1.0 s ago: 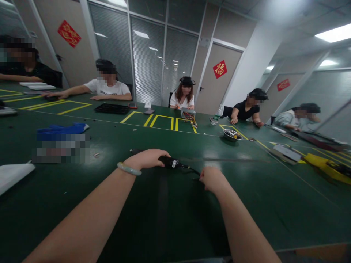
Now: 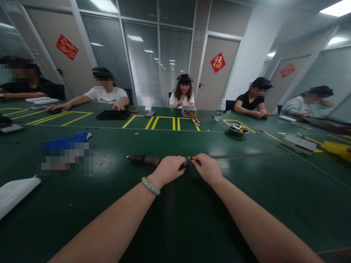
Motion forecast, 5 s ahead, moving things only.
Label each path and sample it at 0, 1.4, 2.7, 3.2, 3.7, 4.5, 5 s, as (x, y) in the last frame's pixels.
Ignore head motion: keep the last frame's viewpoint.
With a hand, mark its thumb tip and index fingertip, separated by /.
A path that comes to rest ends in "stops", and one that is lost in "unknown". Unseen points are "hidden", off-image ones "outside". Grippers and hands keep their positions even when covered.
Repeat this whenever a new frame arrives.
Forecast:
black corded electric screwdriver: (158, 162) (157, 161) (268, 169) (268, 169) (268, 169) (271, 169) (268, 167)
left hand: (185, 170)/(184, 167) (185, 169)/(185, 165) (183, 169)/(180, 155) (183, 169)/(183, 156) (183, 182)/(190, 163) unknown
right hand: (195, 161)/(194, 161) (190, 167)/(189, 169) unknown

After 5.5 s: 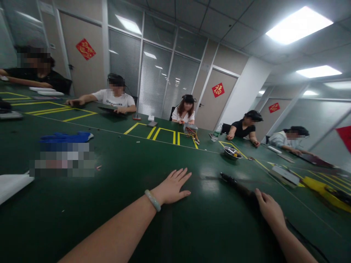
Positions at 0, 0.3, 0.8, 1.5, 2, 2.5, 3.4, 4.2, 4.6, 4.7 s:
black corded electric screwdriver: (246, 192) (197, 178) (169, 176) (160, 176) (163, 177) (168, 179) stops
left hand: (191, 193)/(193, 174) (195, 199)/(200, 173) (187, 187)/(189, 166) (183, 185)/(180, 178) (183, 187)/(183, 182) (188, 191)/(188, 186) stops
right hand: (256, 192)/(256, 195) (210, 178)/(207, 180) (188, 192)/(193, 176) (204, 181)/(203, 181) (200, 190)/(199, 190) (200, 197)/(199, 194) (194, 191)/(193, 190) stops

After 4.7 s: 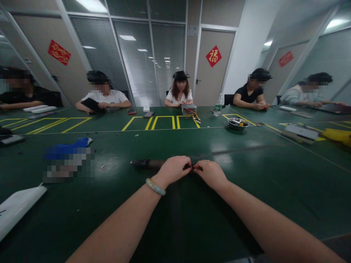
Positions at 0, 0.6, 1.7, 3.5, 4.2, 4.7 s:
black corded electric screwdriver: (160, 164) (161, 165) (161, 166) (253, 155) (250, 157) (250, 157)
left hand: (190, 169)/(190, 167) (190, 169)/(190, 167) (193, 166)/(190, 166) (188, 168)/(187, 156) unknown
right hand: (196, 169)/(195, 169) (196, 169)/(196, 169) (198, 167)/(197, 166) (247, 154)/(247, 147) (164, 170)/(158, 167) (188, 157)/(187, 149)

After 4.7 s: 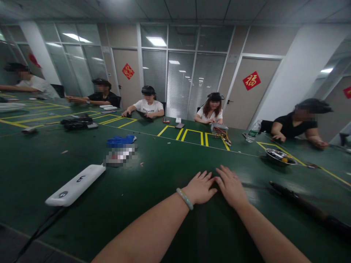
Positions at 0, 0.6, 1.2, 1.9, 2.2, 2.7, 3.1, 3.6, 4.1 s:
black corded electric screwdriver: (308, 208) (312, 209) (271, 191) (195, 177) (195, 178) (201, 179) (202, 177) (198, 176) (196, 176)
left hand: (217, 191)/(217, 178) (219, 190)/(218, 179) (224, 190)/(224, 172) (221, 191)/(223, 177) (222, 191)/(222, 182) (220, 192)/(223, 186) (217, 188)/(220, 184) (216, 187)/(216, 183) (217, 187)/(217, 185)
right hand: (219, 180)/(218, 171) (330, 224)/(342, 221) (284, 202)/(290, 200) (234, 199)/(242, 194) (247, 190)/(248, 192) (243, 188)/(244, 193) (246, 203)/(245, 202) (231, 191)/(227, 187) (228, 189)/(226, 188)

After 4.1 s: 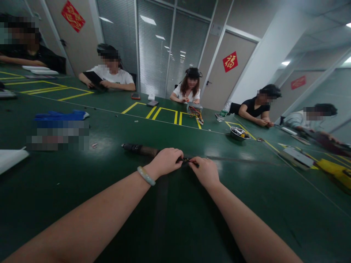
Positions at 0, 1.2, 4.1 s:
black corded electric screwdriver: (152, 153) (149, 152) (246, 164)
right hand: (191, 163)/(191, 162) (189, 163)/(189, 163) (163, 171)/(162, 151)

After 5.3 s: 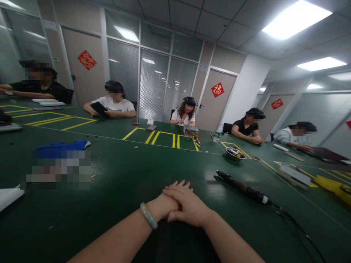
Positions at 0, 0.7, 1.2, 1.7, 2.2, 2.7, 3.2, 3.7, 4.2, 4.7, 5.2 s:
black corded electric screwdriver: (243, 188) (241, 186) (229, 186) (169, 190) (165, 189) (164, 188) (156, 186) stops
left hand: (188, 211)/(195, 190) (192, 208)/(195, 190) (193, 209)/(197, 185) (191, 204)/(195, 179) (191, 203)/(196, 184) (192, 201)/(197, 191) (181, 195)/(186, 188) (186, 193)/(186, 189) (186, 193)/(186, 190) stops
right hand: (169, 221)/(165, 191) (260, 188)/(261, 192) (248, 184)/(245, 188) (193, 181)/(187, 183) (212, 211)/(211, 204) (216, 203)/(214, 207) (202, 191)/(200, 190) (198, 199)/(197, 200) (196, 195)/(196, 197) stops

